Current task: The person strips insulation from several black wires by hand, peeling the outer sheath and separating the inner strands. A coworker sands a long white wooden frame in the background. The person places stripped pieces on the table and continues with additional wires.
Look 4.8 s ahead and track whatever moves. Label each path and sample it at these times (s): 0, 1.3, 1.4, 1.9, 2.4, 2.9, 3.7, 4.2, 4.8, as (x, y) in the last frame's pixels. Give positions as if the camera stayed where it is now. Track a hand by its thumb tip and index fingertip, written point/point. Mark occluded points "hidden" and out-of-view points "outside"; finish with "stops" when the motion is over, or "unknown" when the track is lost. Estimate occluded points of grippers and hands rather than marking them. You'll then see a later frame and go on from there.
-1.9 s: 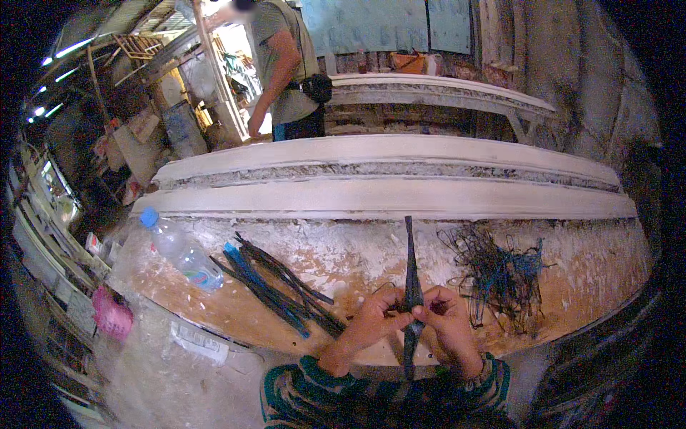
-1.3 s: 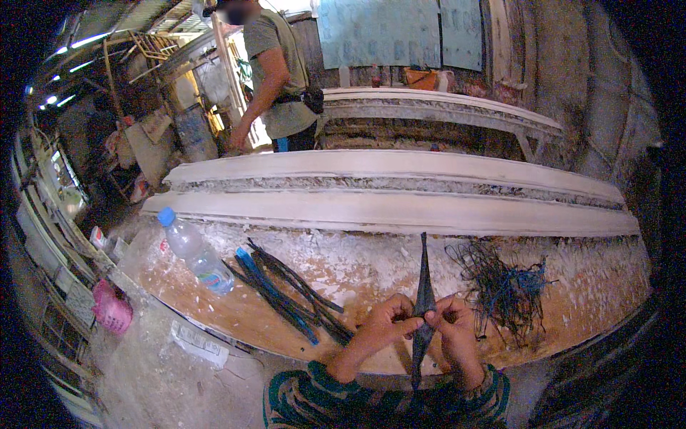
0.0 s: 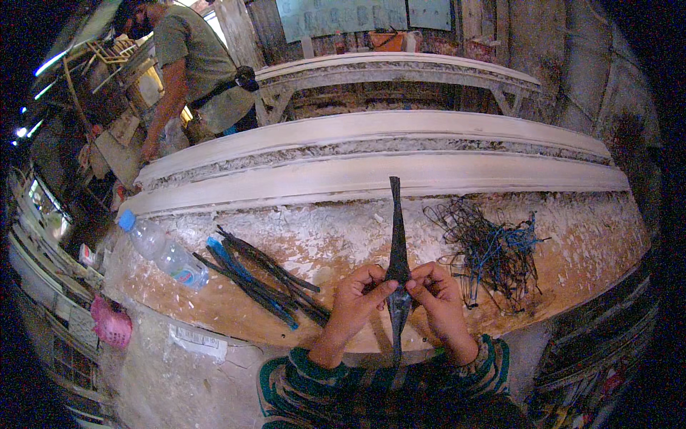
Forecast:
wide black plastic strip: (399, 281) (397, 284) (399, 284) (373, 286) (169, 342) (385, 275) (398, 283) stops
left hand: (393, 281)/(388, 283) (399, 292)/(395, 288) (400, 295)/(396, 290) (375, 290)/(376, 277) (134, 321)/(140, 316) (389, 283)/(391, 280) (400, 297)/(397, 290) (396, 295)/(393, 291) (398, 296)/(401, 285)
right hand: (407, 284)/(412, 282) (406, 293)/(407, 289) (406, 294)/(407, 288) (406, 294)/(410, 289) (414, 289)/(416, 279) (408, 287)/(406, 275) (403, 297)/(408, 297) stops

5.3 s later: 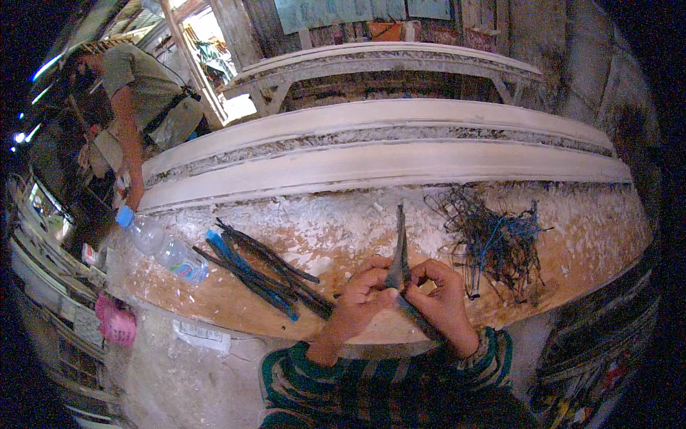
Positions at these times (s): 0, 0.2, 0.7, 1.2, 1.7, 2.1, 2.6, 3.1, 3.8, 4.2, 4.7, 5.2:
wide black plastic strip: (397, 279) (319, 271) (178, 318) (385, 274) (395, 286) (401, 288) (380, 288) (181, 311) (330, 287) (377, 287) (374, 286) (403, 278)
narrow black plastic strip: hidden (397, 278) (408, 293) stops
thin black plastic strand: hidden hidden hidden hidden hidden hidden hidden (399, 295) (402, 261) stops
left hand: (393, 292)/(397, 280) (309, 288)/(310, 262) (147, 302)/(153, 295) (385, 283)/(384, 276) (392, 290)/(390, 281) (396, 292)/(395, 284) (380, 295)/(382, 279) (149, 296)/(156, 288) (346, 283)/(341, 278) (366, 291)/(366, 282) (352, 286)/(354, 273) (339, 275)/(348, 263)
right hand: (410, 288)/(416, 285) (412, 285)/(417, 282) (417, 270)/(418, 257) (401, 292)/(398, 282) (401, 294)/(405, 290) (402, 294)/(408, 289) (414, 287)/(419, 283) (415, 283)/(421, 279) (435, 265)/(439, 233) (408, 286)/(391, 280) (394, 299)/(384, 288) (478, 293)/(462, 292)

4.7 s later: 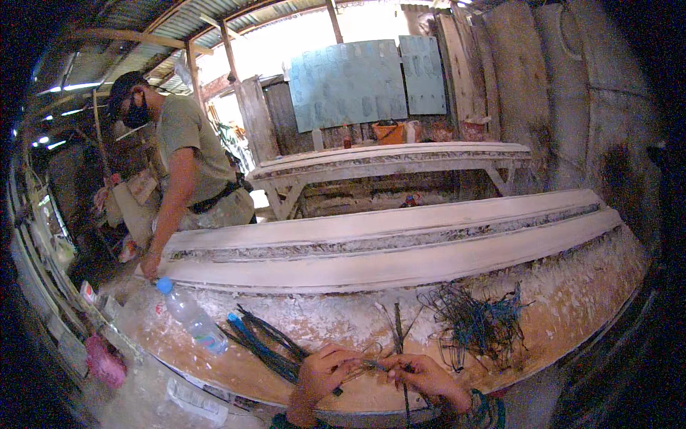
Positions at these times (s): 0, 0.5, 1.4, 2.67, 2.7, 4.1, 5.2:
wide black plastic strip: (373, 365) (395, 356) (406, 320) (425, 336) (425, 336) (423, 360) (386, 336)
left hand: (355, 364)/(357, 354) (344, 356)/(352, 347) (396, 359)/(399, 357) (403, 363)/(404, 356) (402, 363)/(404, 357) (407, 394)/(403, 391) (385, 356)/(386, 357)
right hand: (390, 374)/(382, 367) (455, 362)/(443, 364) (411, 354)/(414, 353) (410, 353)/(415, 353) (410, 354)/(415, 353) (429, 339)/(430, 324) (401, 366)/(396, 359)

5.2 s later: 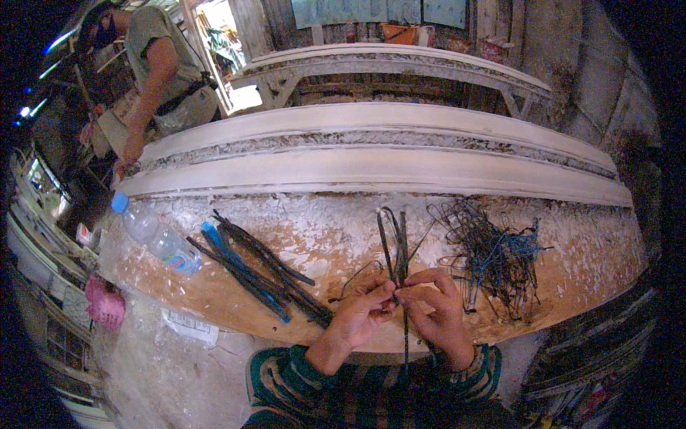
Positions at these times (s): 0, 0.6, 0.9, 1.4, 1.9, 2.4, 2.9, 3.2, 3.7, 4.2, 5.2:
wide black plastic strip: (390, 257) (396, 258) (375, 252) (369, 271) (361, 264) (383, 279) (401, 273) (404, 270) (412, 283) (418, 281) (401, 294)
left hand: (387, 284)/(388, 285) (391, 285)/(393, 286) (392, 286)/(394, 282) (401, 299)/(401, 291) (392, 293)/(394, 288) (396, 299)/(395, 290) (399, 302)/(391, 296) (396, 299)/(388, 296) (390, 301)/(376, 295) (393, 301)/(379, 297) (397, 306)/(392, 291)
right hand: (406, 300)/(402, 291) (408, 303)/(399, 299) (407, 306)/(400, 301) (415, 302)/(416, 292) (410, 296)/(409, 291) (403, 299)/(405, 297) (407, 297)/(410, 294) (409, 306)/(410, 305) (399, 313)/(397, 315) (406, 300)/(408, 299) (406, 293)/(409, 290)

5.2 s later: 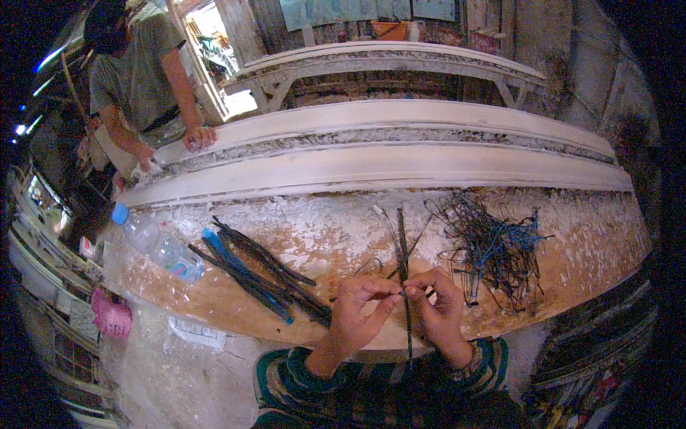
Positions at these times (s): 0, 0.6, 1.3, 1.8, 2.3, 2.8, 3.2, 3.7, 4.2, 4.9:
left hand: (399, 302)/(392, 288) (393, 295)/(378, 279) (396, 294)/(395, 289) (399, 302)/(398, 292) (399, 300)/(397, 293) (393, 290)/(391, 290) (383, 287)/(380, 282) (398, 295)/(394, 289) (411, 309)/(405, 279) (372, 280)/(364, 275)
right hand: (407, 289)/(410, 286) (402, 293)/(406, 289) (406, 296)/(404, 296) (403, 299)/(408, 295) (401, 301)/(406, 297) (399, 297)/(401, 295) (401, 305)/(405, 289) (399, 307)/(402, 290) (410, 300)/(414, 273) (440, 298)/(430, 284)

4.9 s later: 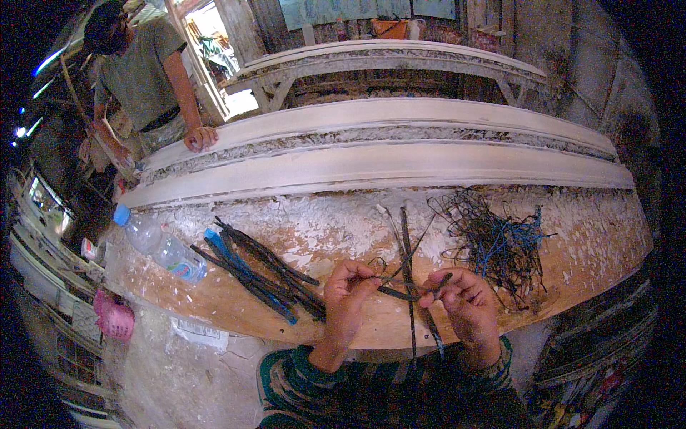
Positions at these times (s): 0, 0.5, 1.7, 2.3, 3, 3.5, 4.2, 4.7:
wide black plastic strip: (405, 295) (407, 296) (389, 306) (439, 311) (384, 296) (392, 300) (417, 290) (386, 310)
left hand: (375, 279)/(368, 274) (395, 287)/(391, 287) (371, 278)/(368, 275) (436, 352)/(427, 340) (365, 273)/(349, 276) (379, 283)/(373, 279) (398, 303)/(382, 304) (370, 276)/(364, 273)
right hand: (444, 297)/(434, 283) (425, 322)/(425, 314) (412, 349)/(406, 337) (432, 279)/(443, 275) (411, 327)/(408, 309) (406, 335)/(407, 325) (433, 280)/(435, 272) (405, 349)/(394, 335)

